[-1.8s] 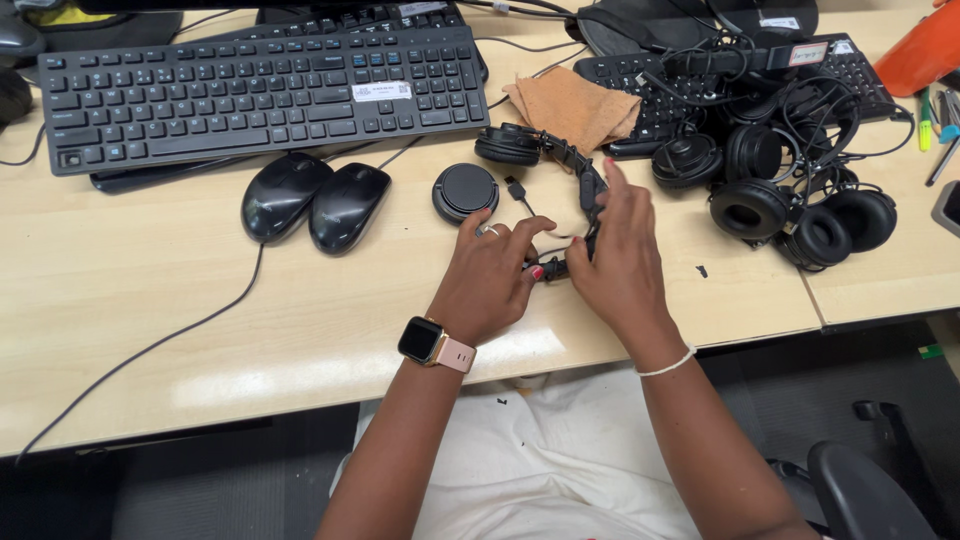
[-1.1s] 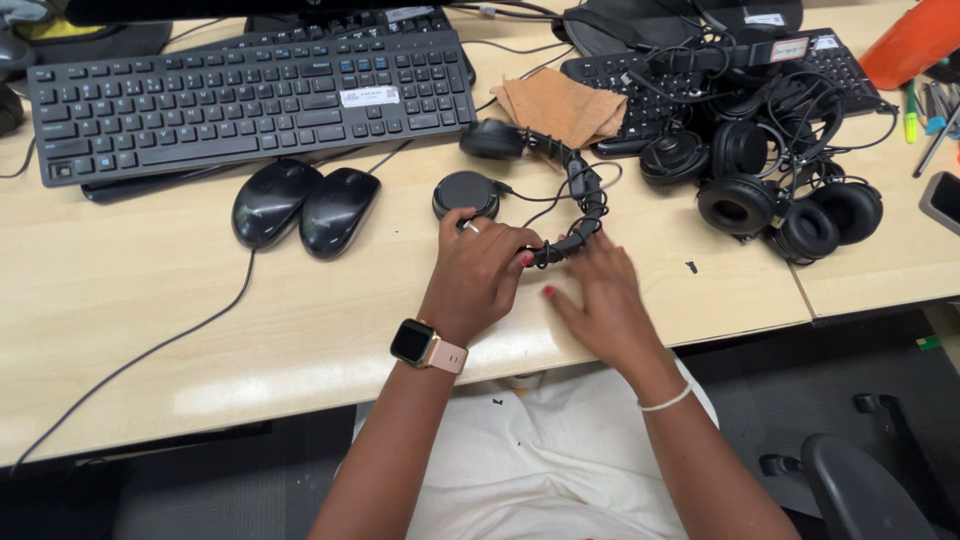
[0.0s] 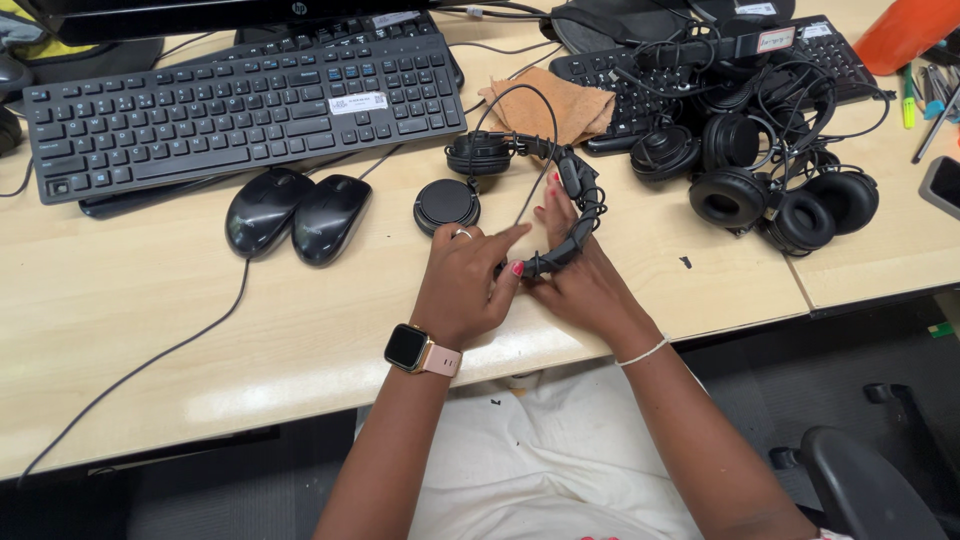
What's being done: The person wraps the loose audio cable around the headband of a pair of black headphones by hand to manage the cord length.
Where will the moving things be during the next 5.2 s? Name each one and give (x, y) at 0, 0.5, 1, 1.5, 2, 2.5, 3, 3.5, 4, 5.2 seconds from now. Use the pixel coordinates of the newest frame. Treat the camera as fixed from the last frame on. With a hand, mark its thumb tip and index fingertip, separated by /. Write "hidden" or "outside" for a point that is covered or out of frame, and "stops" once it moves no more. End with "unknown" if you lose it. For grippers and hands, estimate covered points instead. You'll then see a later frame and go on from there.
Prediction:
black headphones with cable wrapped around the headband: (576, 183) (575, 183) (574, 172) (572, 172) (570, 175) (574, 178) (573, 186) (572, 183) (562, 154) (570, 146)
left hand: (515, 267)/(526, 226) (543, 283)/(528, 250) (537, 269)/(527, 234) (534, 266)/(527, 234) (533, 267)/(524, 241) (529, 269)/(528, 240) (531, 275)/(529, 254) (530, 269)/(527, 251) (541, 233)/(536, 220) (533, 222)/(531, 204)
right hand: (520, 279)/(554, 182) (530, 288)/(514, 229) (538, 271)/(538, 251) (542, 284)/(550, 280) (571, 334)/(575, 319) (634, 378)/(629, 358) (638, 327)/(629, 306) (685, 219)/(682, 204) (575, 208)/(570, 194) (580, 200)/(598, 190)

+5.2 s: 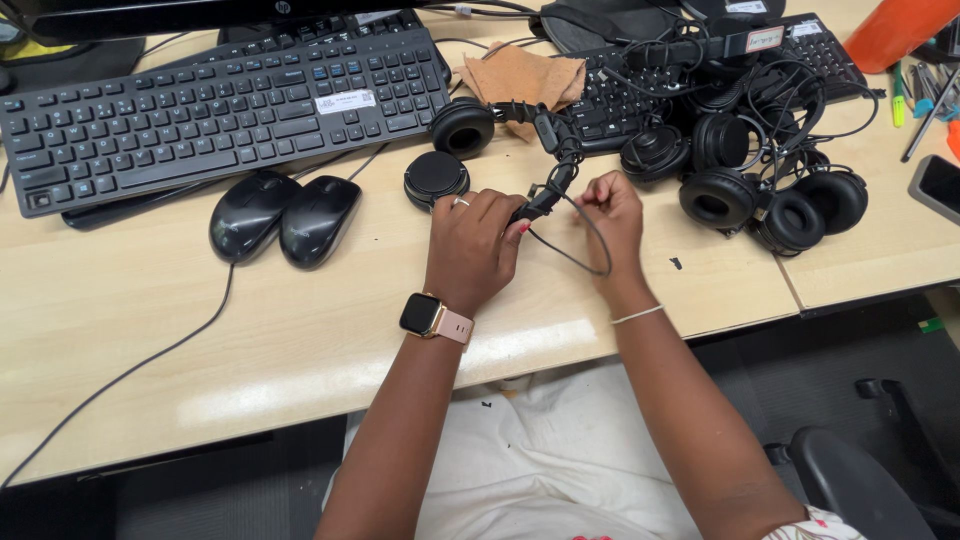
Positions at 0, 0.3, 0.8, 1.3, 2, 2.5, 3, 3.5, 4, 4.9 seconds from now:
left hand: (524, 223)/(522, 205) (524, 222)/(521, 203) (521, 224)/(520, 203) (519, 225)/(520, 204) (519, 221)/(516, 203) (516, 216)/(513, 200) (516, 216)/(511, 200) (515, 217)/(510, 201) (518, 217)/(516, 180) (560, 253)/(520, 207)
right hand: (572, 200)/(590, 190) (540, 225)/(545, 168) (530, 227)/(523, 186) (533, 226)/(529, 168) (551, 212)/(546, 225) (684, 174)/(671, 193) (613, 189)/(624, 145) (528, 236)/(534, 233) (530, 235)/(526, 185) (536, 235)/(550, 236)

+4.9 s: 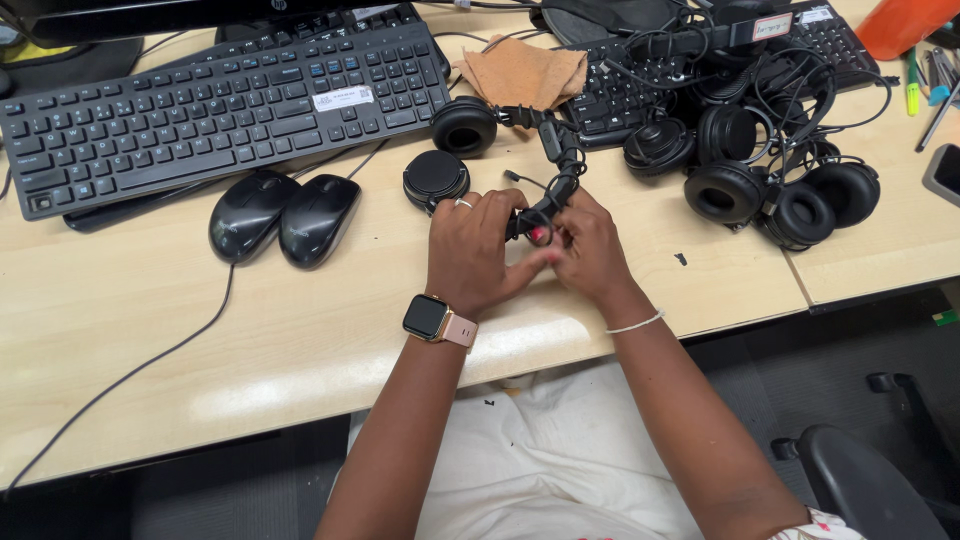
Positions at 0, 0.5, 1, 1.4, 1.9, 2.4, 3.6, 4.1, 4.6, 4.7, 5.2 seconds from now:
black headphones with cable wrapped around the headband: (564, 150) (557, 154) (562, 176) (562, 173) (560, 173) (559, 169) (556, 166) (553, 164) (551, 162) (553, 163) (549, 156)
left hand: (561, 251)/(520, 205) (528, 218)/(536, 192) (556, 259)/(528, 247) (545, 252)/(529, 244) (543, 257)/(531, 245) (545, 253)/(529, 245) (556, 246)/(532, 195) (546, 236)/(537, 203) (541, 235)/(530, 205) (543, 234)/(534, 204) (542, 227)/(528, 189)
right hand: (538, 233)/(552, 233) (586, 217)/(596, 246) (663, 203)/(659, 182) (599, 211)/(577, 192) (580, 224)/(558, 194) (578, 193)/(561, 184) (542, 236)/(536, 181) (536, 230)/(600, 165) (531, 243)/(527, 202) (530, 243)/(530, 224) (550, 243)/(545, 240)

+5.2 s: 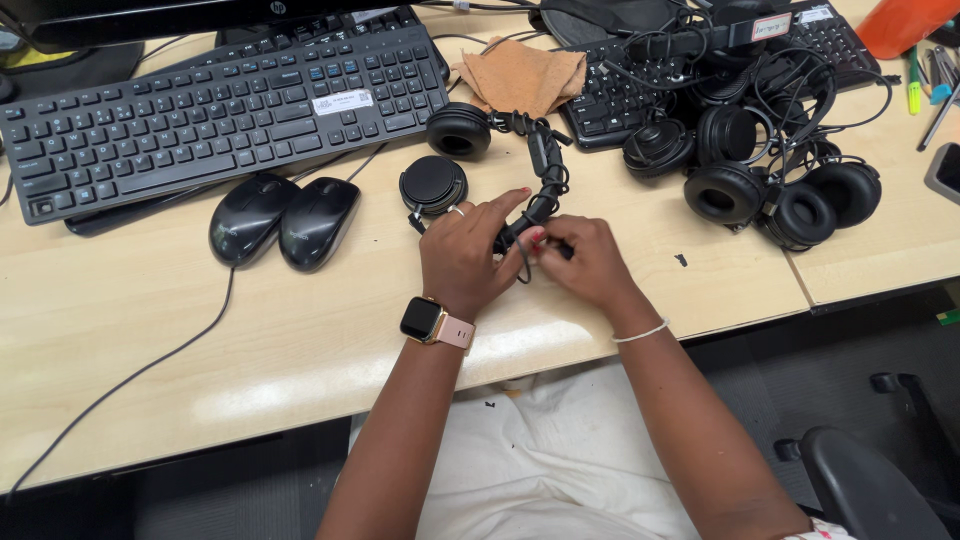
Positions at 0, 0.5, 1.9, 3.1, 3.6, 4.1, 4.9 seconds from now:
black headphones with cable wrapped around the headband: (546, 158) (545, 153) (557, 163) (558, 173) (560, 176) (549, 159) (569, 171)
left hand: (539, 229)/(525, 191) (548, 235)/(524, 193) (548, 241)/(535, 218) (540, 249)/(527, 232) (542, 252)/(527, 245) (532, 232)/(519, 218) (558, 271)/(548, 214)
right hand: (548, 245)/(543, 242) (628, 215)/(622, 223) (669, 183)/(655, 182) (535, 246)/(533, 218) (547, 239)/(545, 231) (560, 222)/(566, 209) (598, 217)/(589, 217)

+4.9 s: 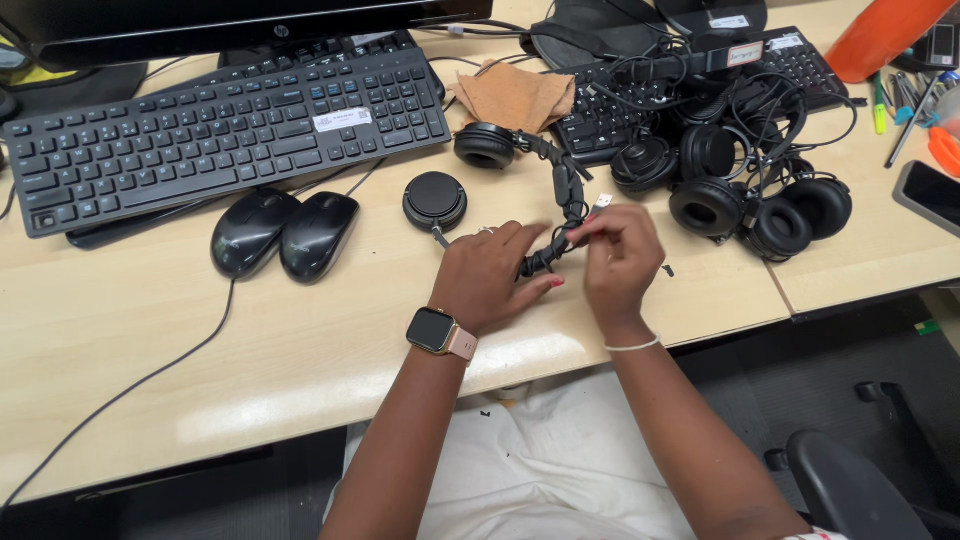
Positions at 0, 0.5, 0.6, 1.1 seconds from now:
black headphones with cable wrapped around the headband: (567, 183) (564, 181) (565, 182) (565, 212)
left hand: (556, 279)/(547, 224) (538, 256)/(530, 238) (535, 259)/(529, 240) (504, 242)/(504, 224)
right hand: (595, 227)/(586, 227) (545, 263)/(518, 217) (534, 261)/(517, 215) (526, 300)/(523, 273)

